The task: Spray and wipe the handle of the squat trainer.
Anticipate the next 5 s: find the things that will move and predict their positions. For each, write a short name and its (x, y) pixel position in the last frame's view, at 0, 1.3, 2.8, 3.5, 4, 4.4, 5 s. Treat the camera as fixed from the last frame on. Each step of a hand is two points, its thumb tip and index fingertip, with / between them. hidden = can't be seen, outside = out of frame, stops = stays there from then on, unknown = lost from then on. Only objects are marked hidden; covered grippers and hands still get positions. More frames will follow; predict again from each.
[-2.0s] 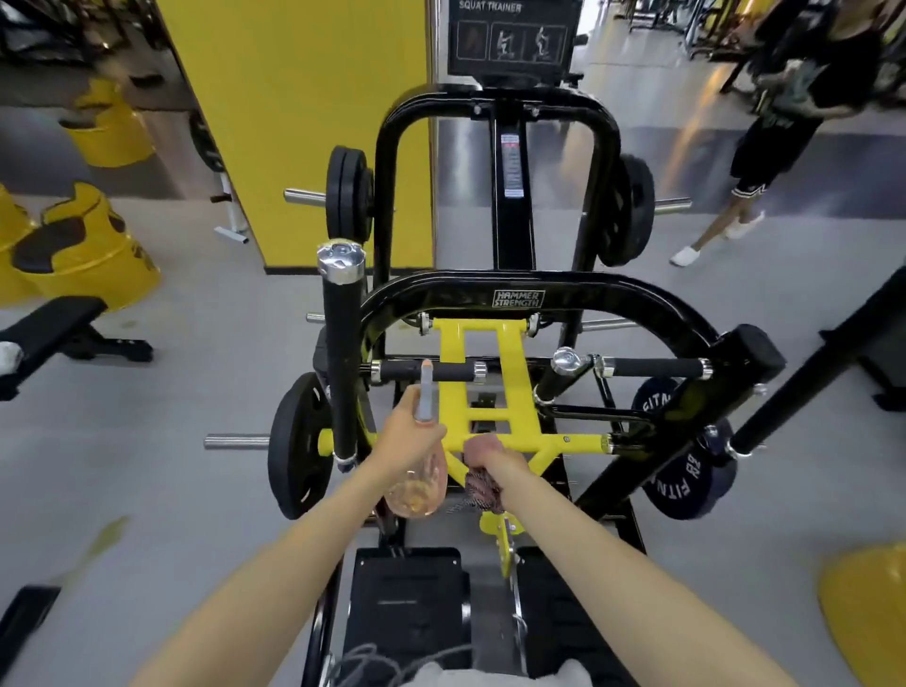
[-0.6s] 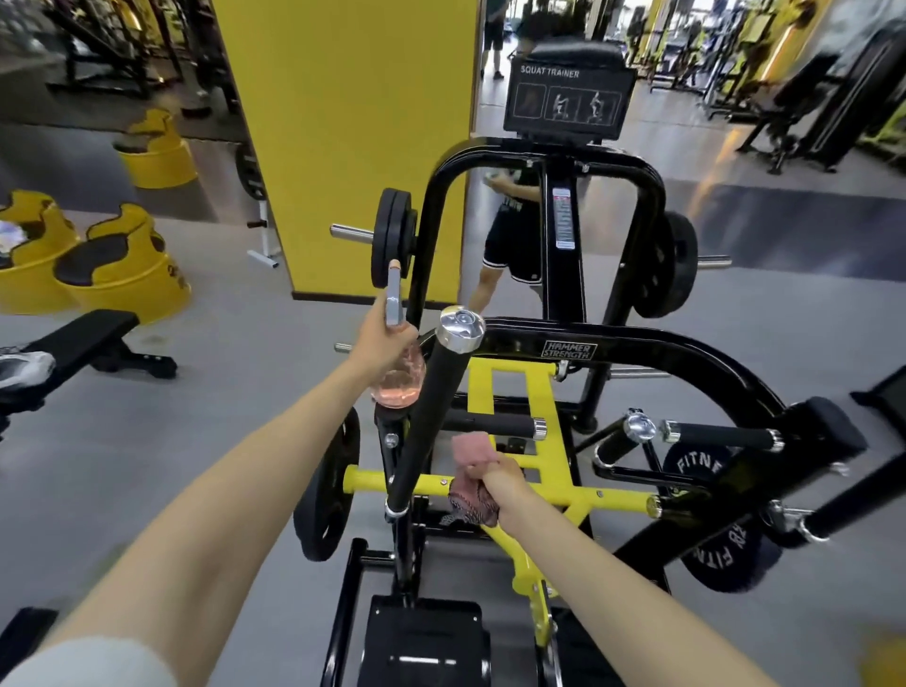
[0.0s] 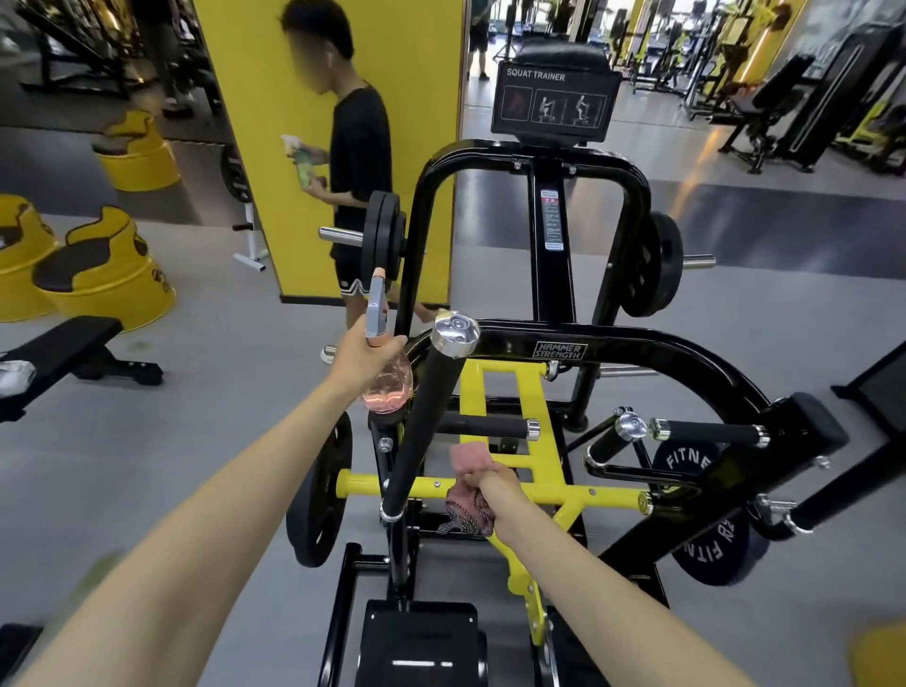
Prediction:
pink spray bottle: (385, 365) (403, 373) stops
pink cloth with dark trim: (470, 489) (512, 518) (469, 370) (436, 295) (482, 364) (452, 388) (433, 385)
left hand: (407, 336)/(391, 326) (520, 493)/(518, 497) (435, 377)/(471, 334) (460, 287)/(471, 287) (469, 383)/(465, 334) (434, 402)/(451, 366) (417, 334)/(431, 349)
right hand: (461, 482)/(466, 474) (505, 548)/(491, 489) (421, 388)/(436, 382) (434, 387)/(427, 376) (468, 362)/(454, 388) (451, 389)/(447, 395) (437, 273)/(421, 305)

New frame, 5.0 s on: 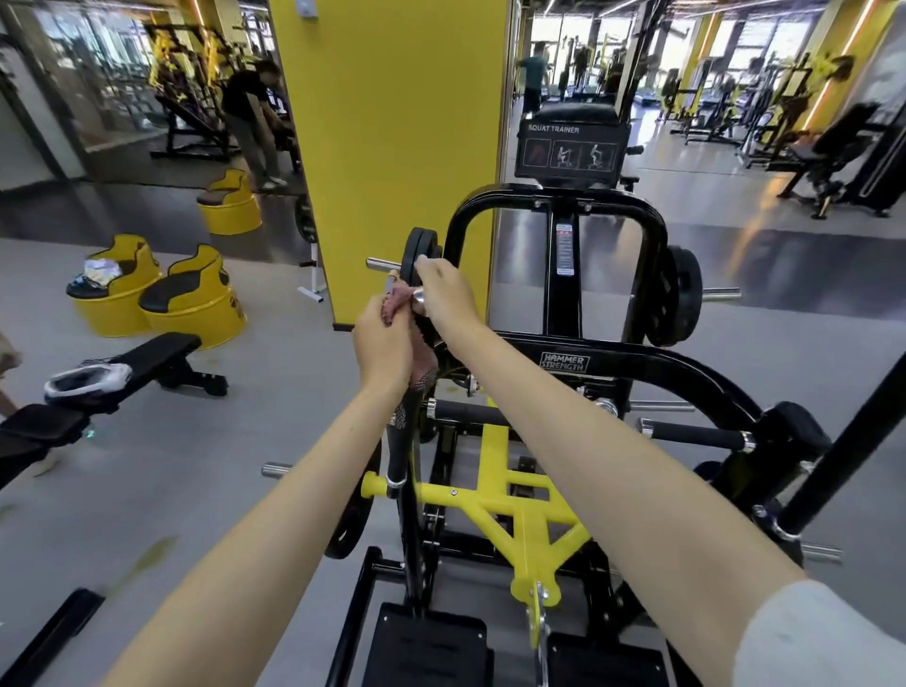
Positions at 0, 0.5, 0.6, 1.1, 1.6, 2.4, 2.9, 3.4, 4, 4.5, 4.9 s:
pink cloth with dark trim: (413, 340) (394, 430) (392, 447) (382, 488) (395, 484) (424, 337) (419, 348) (412, 418) (407, 494) (414, 473) (420, 439)
left hand: (403, 301)/(412, 312) (388, 407)/(401, 403) (386, 422)/(401, 415) (379, 465)/(382, 473) (387, 449)/(399, 451) (402, 294)/(416, 294) (423, 353)/(407, 331) (411, 422)/(392, 404) (390, 479)/(384, 483) (383, 464)/(404, 466) (390, 429)/(399, 418)
right hand: (418, 257)/(404, 277) (418, 276)/(403, 291) (421, 275)/(401, 288) (424, 276)/(404, 293) (423, 277)/(407, 297) (401, 259)/(401, 305) (405, 268)/(420, 305) (413, 276)/(425, 309) (411, 280)/(414, 308) stops

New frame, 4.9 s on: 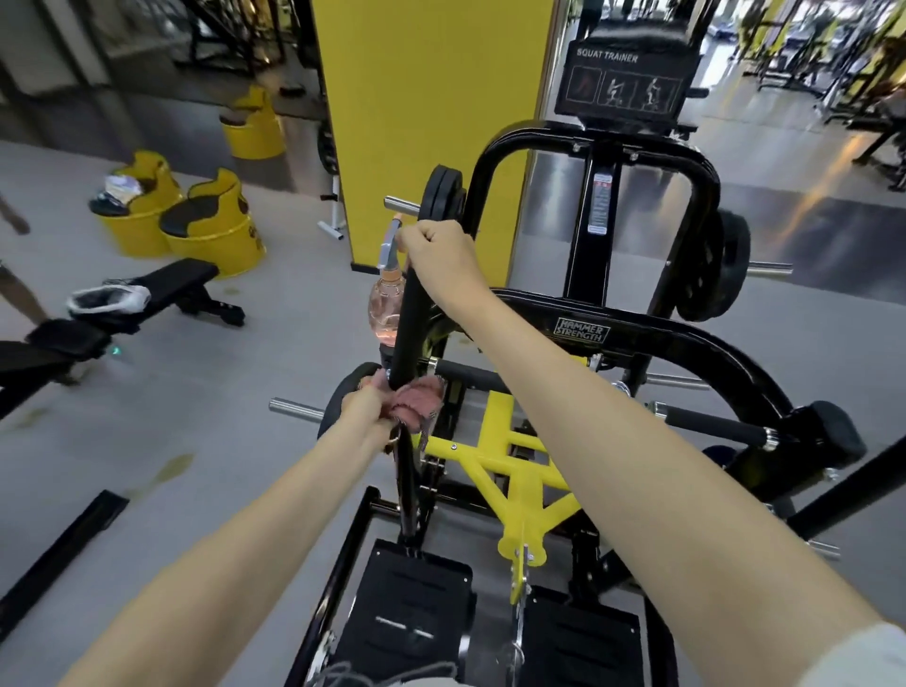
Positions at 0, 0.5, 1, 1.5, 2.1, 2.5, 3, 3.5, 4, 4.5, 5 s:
pink cloth with dark trim: (413, 402) (385, 276) (380, 317) (370, 406) (363, 440) (369, 388) (377, 281) (456, 222) (452, 274) (433, 341) (418, 396)
left hand: (382, 389)/(393, 378) (385, 243)/(373, 224) (402, 281)/(433, 281) (385, 379)/(403, 393) (388, 419)/(393, 433) (389, 366)/(406, 380) (398, 255)/(433, 251) (476, 146)/(473, 157) (433, 199)/(435, 224) (429, 193)/(440, 212) (430, 194)/(444, 210)
right hand: (407, 231)/(414, 266) (406, 225)/(387, 254) (407, 216)/(407, 194) (422, 222)/(413, 212) (425, 225)/(413, 217) (420, 221)/(406, 217) (415, 198)/(392, 236) (486, 153)/(455, 191) (452, 259)/(442, 252) (427, 337)/(417, 339) (413, 403)/(405, 397)

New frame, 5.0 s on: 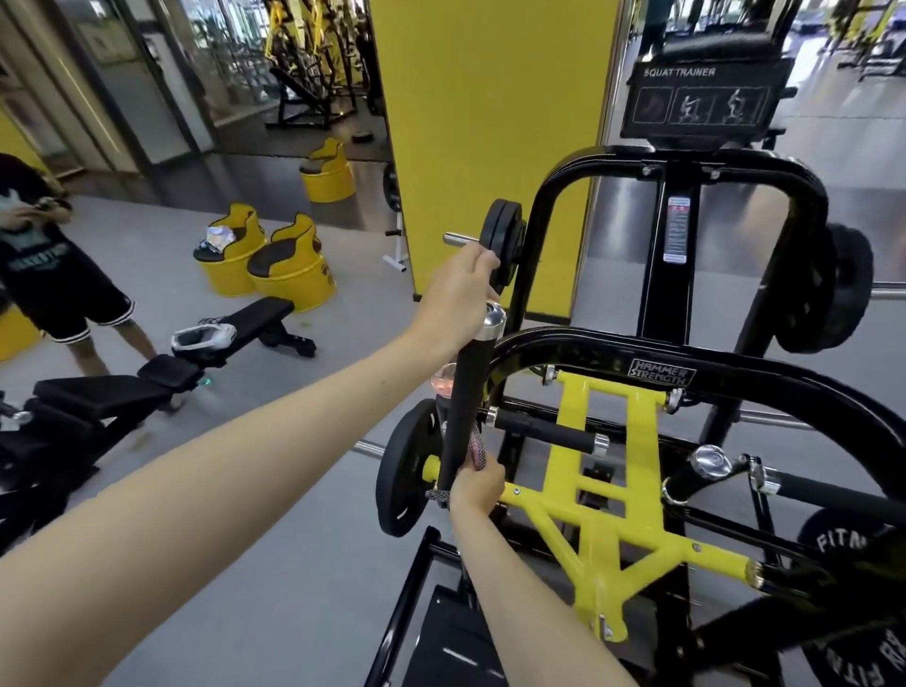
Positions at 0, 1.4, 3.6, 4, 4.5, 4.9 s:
pink cloth with dark trim: (476, 453) (478, 431) hidden hidden (453, 516) (447, 512)
left hand: (485, 249)/(501, 263) (509, 300)/(514, 303) (441, 491)/(441, 485) (452, 486)/(447, 480) (434, 505)/(448, 497) (443, 486)/(460, 484)
right hand: (471, 461)/(463, 455) (481, 417)/(482, 394) (437, 455)/(442, 450) stops

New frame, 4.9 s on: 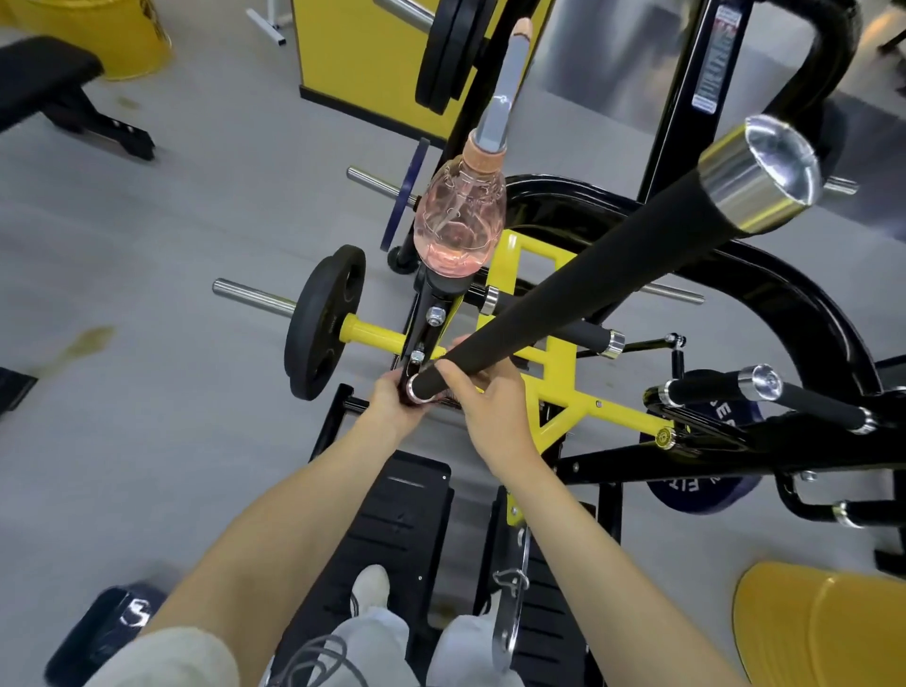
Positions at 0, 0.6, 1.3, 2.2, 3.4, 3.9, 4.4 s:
pink cloth with dark trim: (412, 408) (393, 396) (419, 427) (499, 457) (415, 396) (424, 398) (450, 414)
left hand: (402, 376)/(424, 373) (397, 392)/(398, 382) (397, 406)/(418, 398) (440, 426)/(420, 405) (383, 393)/(392, 383) (385, 421)/(396, 406) (389, 423)/(404, 419)
right hand: (438, 362)/(449, 354) (435, 363)/(447, 357) (440, 356)/(455, 343) (506, 441)/(501, 434) (418, 381)/(410, 384) (420, 401)/(413, 391) (453, 418)/(446, 400)

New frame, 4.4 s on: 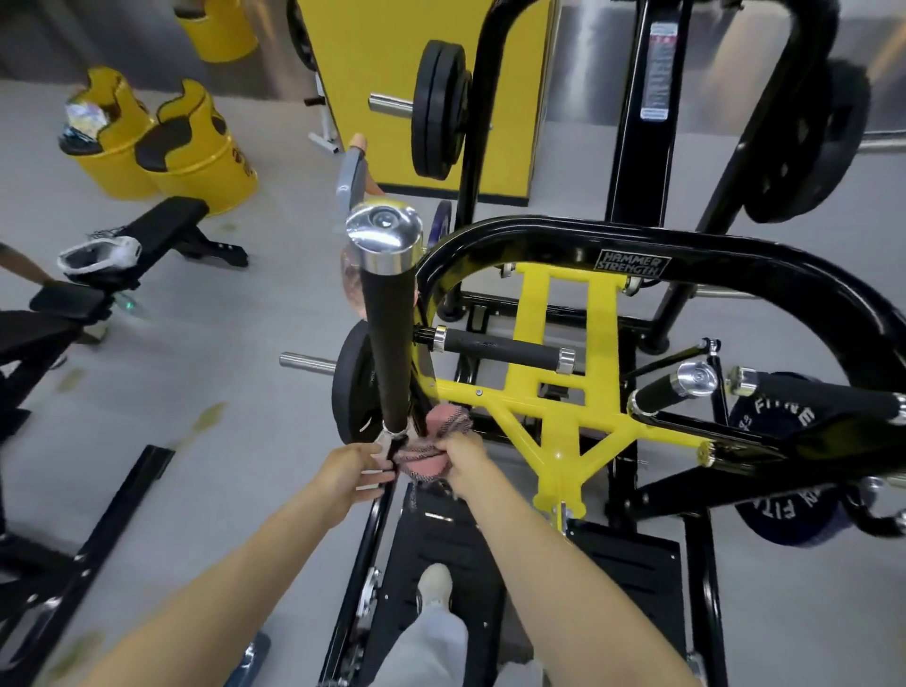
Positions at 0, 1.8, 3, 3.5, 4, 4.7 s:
pink spray bottle: (354, 262) (335, 284) (517, 476) (495, 468) (460, 461) (389, 533)
pink cloth with dark trim: (432, 445) (496, 410) (538, 517) (534, 496) (528, 487) (511, 478)
left hand: (367, 456)/(383, 452) (328, 236)/(318, 222) (561, 414)/(531, 377) (540, 429)/(545, 411) (489, 414)/(484, 402) (425, 499)/(438, 468)
right hand: (433, 448)/(429, 432) (478, 393)/(485, 393) (520, 430)/(492, 450) (583, 464)/(570, 455) (535, 448)/(527, 452) (506, 443)/(504, 447)

